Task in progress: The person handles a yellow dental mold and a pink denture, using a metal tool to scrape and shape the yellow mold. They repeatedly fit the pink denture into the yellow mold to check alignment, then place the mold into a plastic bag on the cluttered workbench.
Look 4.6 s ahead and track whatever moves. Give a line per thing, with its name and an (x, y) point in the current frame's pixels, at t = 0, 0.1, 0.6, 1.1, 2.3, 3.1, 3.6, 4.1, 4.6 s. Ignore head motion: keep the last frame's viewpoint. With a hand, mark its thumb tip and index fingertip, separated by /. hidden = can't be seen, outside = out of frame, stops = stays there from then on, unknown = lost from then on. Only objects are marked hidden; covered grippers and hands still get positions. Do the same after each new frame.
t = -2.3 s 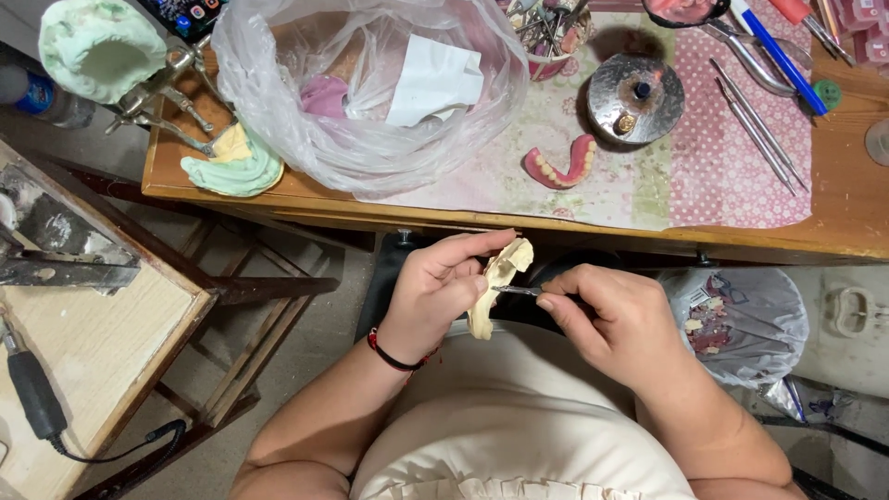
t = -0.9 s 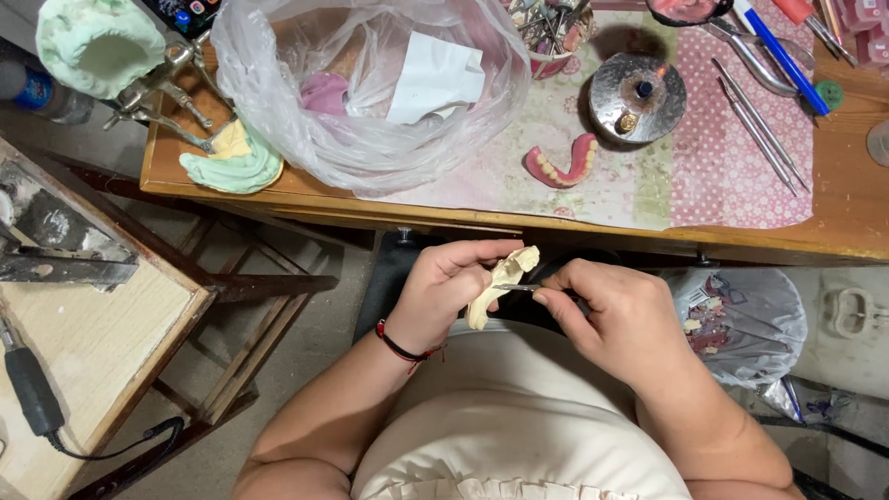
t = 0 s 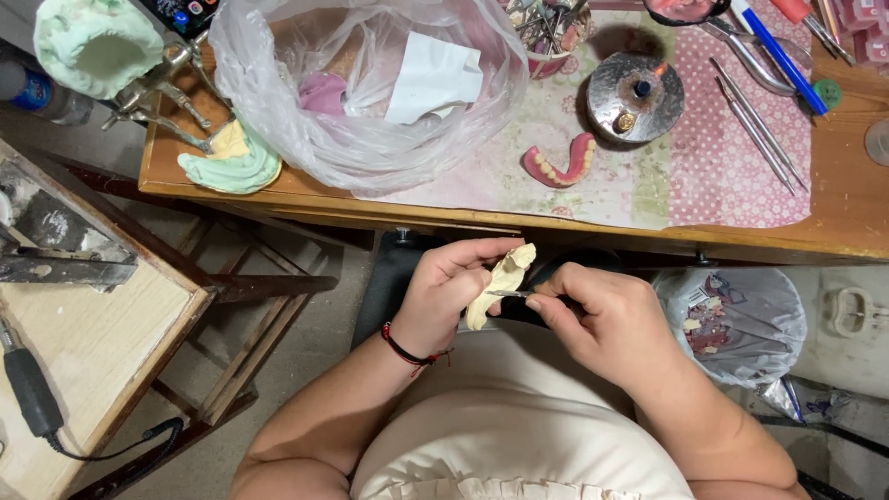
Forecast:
yellow horseshoe-shaped dental mold: (500, 282) (499, 282) (502, 281) (498, 277) (511, 275) (506, 278) (502, 276) (516, 271) (490, 277)
metal scalpel: (528, 294) (528, 293) (538, 289) (536, 288) (550, 264) (542, 267) (543, 274) (588, 254) (691, 179)
left hand: (492, 278)/(519, 240) (493, 279)/(519, 242) (492, 282)/(510, 245) (491, 275)/(510, 238) (497, 270)/(514, 232) (492, 276)/(510, 239) (490, 275)/(506, 236) (481, 285)/(531, 254) (478, 273)/(493, 230)
right hand: (532, 291)/(546, 301) (534, 291)/(548, 301) (546, 287)/(562, 298) (542, 288)/(556, 299) (558, 270)/(545, 260) (555, 275)/(541, 271) (555, 278)/(541, 278) (608, 263)/(593, 256) (701, 193)/(700, 179)

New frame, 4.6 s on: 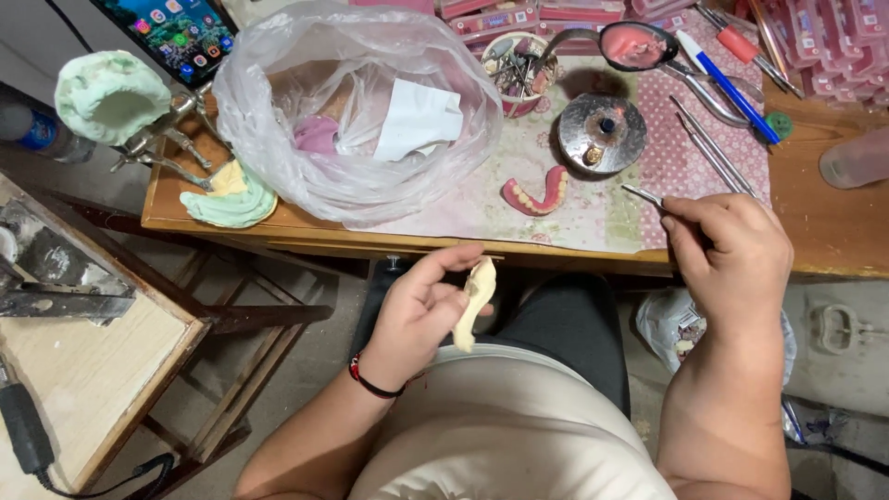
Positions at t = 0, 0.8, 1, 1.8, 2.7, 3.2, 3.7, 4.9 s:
yellow horseshoe-shaped dental mold: (476, 299) (465, 283) (466, 281) (470, 289) (486, 295) (488, 302) (497, 294) (516, 298)
metal scalpel: (658, 203) (683, 218) stops
pink U-shaped lower denture: (535, 199) (534, 212) (542, 215) (480, 297) (494, 309) (498, 311) (502, 311) (516, 302)
left hand: (465, 295)/(479, 254) (416, 270)/(462, 260) (415, 266)/(466, 260) (480, 321)/(482, 271) (486, 319)/(457, 292) (487, 324)/(462, 302) (487, 314)/(448, 254) (513, 336)/(507, 302)
right hand: (672, 215)/(669, 202) (543, 230)/(536, 219) (550, 234)/(544, 224) (497, 310)/(485, 310) (511, 315)/(521, 278) (509, 326)/(519, 285) (528, 304)/(536, 265) (507, 340)/(531, 239)

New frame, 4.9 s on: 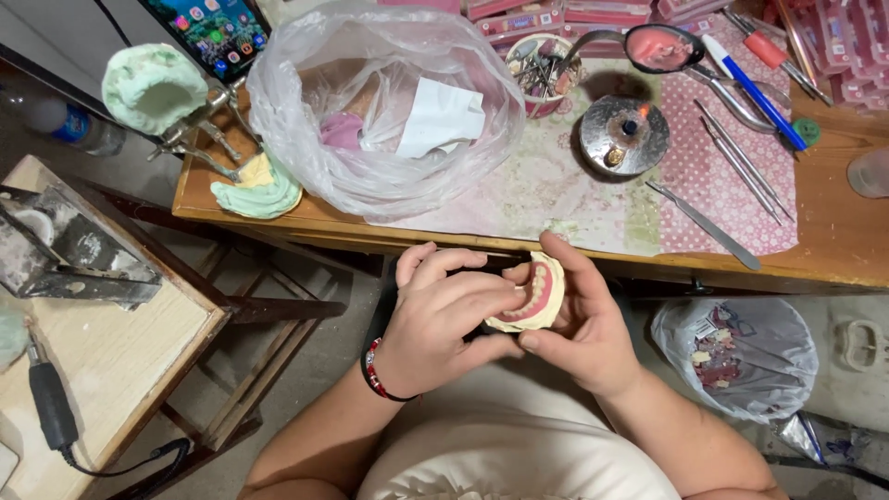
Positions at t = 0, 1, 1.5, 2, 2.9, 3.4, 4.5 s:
yellow horseshoe-shaped dental mold: (533, 296) (517, 167) (397, 105) (414, 114) stops
pink U-shaped lower denture: (532, 301) (512, 211) stops
yellow rounded dental mold: hidden hidden hidden outside outside hidden (221, 271)
purple-pink upper denture: (340, 131) (340, 131) (340, 131) (340, 131) (340, 131) (340, 131) (378, 113)
left hand: (528, 334)/(524, 300) (423, 193)/(420, 165) (396, 215)/(374, 193) (349, 304)/(345, 289) outside unknown
right hand: (521, 339)/(548, 240) (495, 207)/(552, 183) (406, 142)/(414, 112) (369, 175)/(377, 170) (335, 261)/(360, 266) (360, 143)/(341, 140) (387, 138)/(406, 134)

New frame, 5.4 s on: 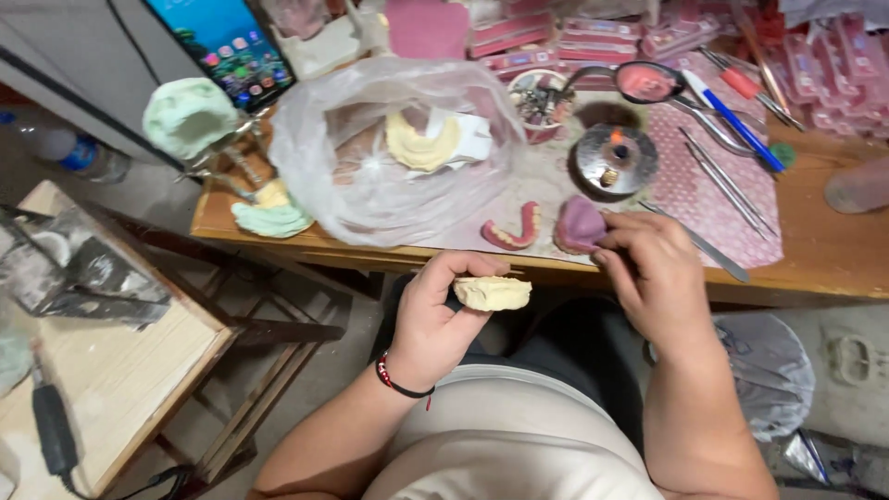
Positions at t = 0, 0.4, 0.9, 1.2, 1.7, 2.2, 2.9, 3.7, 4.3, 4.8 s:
metal scalpel: (702, 244) (682, 230) (693, 236) (584, 313) (534, 348) (531, 346) (526, 343) (527, 332) (521, 334) (518, 339)
yellow rounded dental mold: (493, 293) (539, 297) (515, 301) (500, 310) (480, 316) (480, 319) (478, 318) (462, 310) (470, 312) (470, 314)
left hand: (496, 295)/(489, 274) (515, 312)/(498, 286) (515, 321)/(506, 291) (509, 327)/(503, 305) (495, 331)/(487, 310) (496, 337)/(491, 310) (486, 334)/(487, 314) (482, 326)/(477, 303) (486, 329)/(480, 305) (474, 325)/(479, 305)
right hand: (598, 248)/(604, 243) (694, 238)/(697, 231) (711, 259)/(704, 236) (601, 328)/(598, 304) (543, 353)/(545, 351) (536, 347)/(537, 352) (527, 342)/(530, 347) (532, 333)/(532, 335) (522, 334)/(524, 336) (520, 336)/(524, 342)

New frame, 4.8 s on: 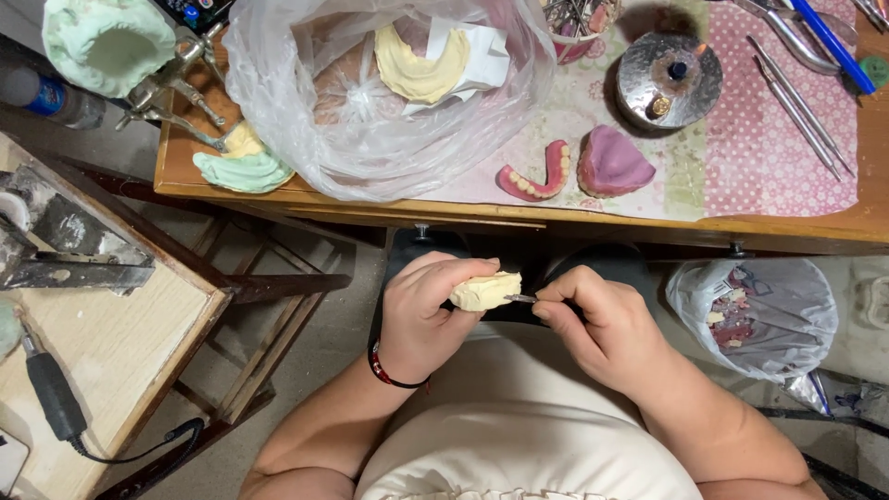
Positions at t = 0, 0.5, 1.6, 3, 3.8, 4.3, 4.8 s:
yellow rounded dental mold: (486, 292) (492, 293) (502, 299) (504, 302) (487, 293) stops
left hand: (486, 287)/(492, 266) (496, 290)/(500, 269) (511, 305)/(510, 279) (499, 300)/(514, 281) (487, 287)/(494, 272) stops
right hand: (539, 299)/(544, 305) (539, 294)/(543, 296) (539, 304)/(551, 311) (549, 307)/(559, 317) (543, 296)/(552, 305) (544, 293)/(548, 297) (550, 302)/(552, 306)

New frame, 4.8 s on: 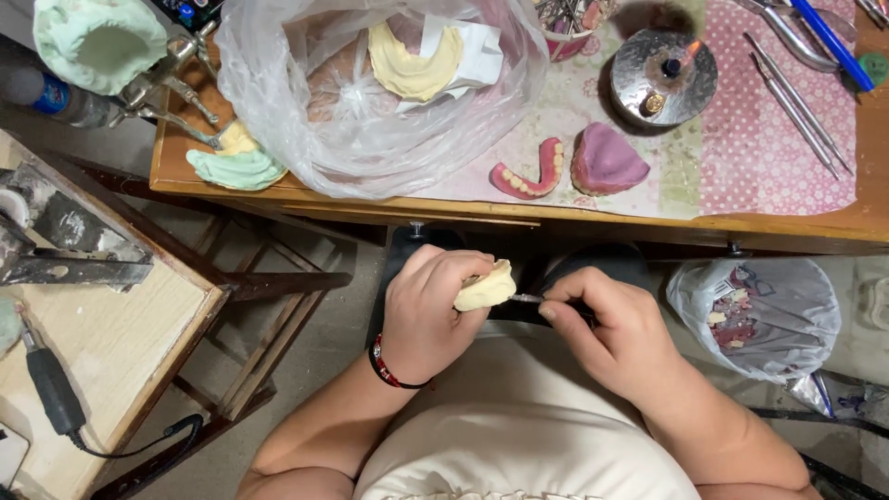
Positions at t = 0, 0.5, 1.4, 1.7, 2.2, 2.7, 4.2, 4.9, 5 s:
left hand: (481, 280)/(491, 265) (477, 285)/(490, 276) (475, 280)/(494, 268) (481, 281)/(496, 276) (480, 283)/(496, 273) (481, 281)/(488, 263) (501, 299)/(495, 278) (492, 298)/(499, 286) (497, 301)/(499, 285)
right hand: (545, 300)/(548, 304) (541, 302)/(550, 305) (539, 296)/(547, 298) (540, 294)/(551, 300) (542, 291)/(551, 293) (550, 288)/(558, 290) (541, 291)/(548, 296) (531, 298)/(546, 306) (532, 297)/(546, 305)

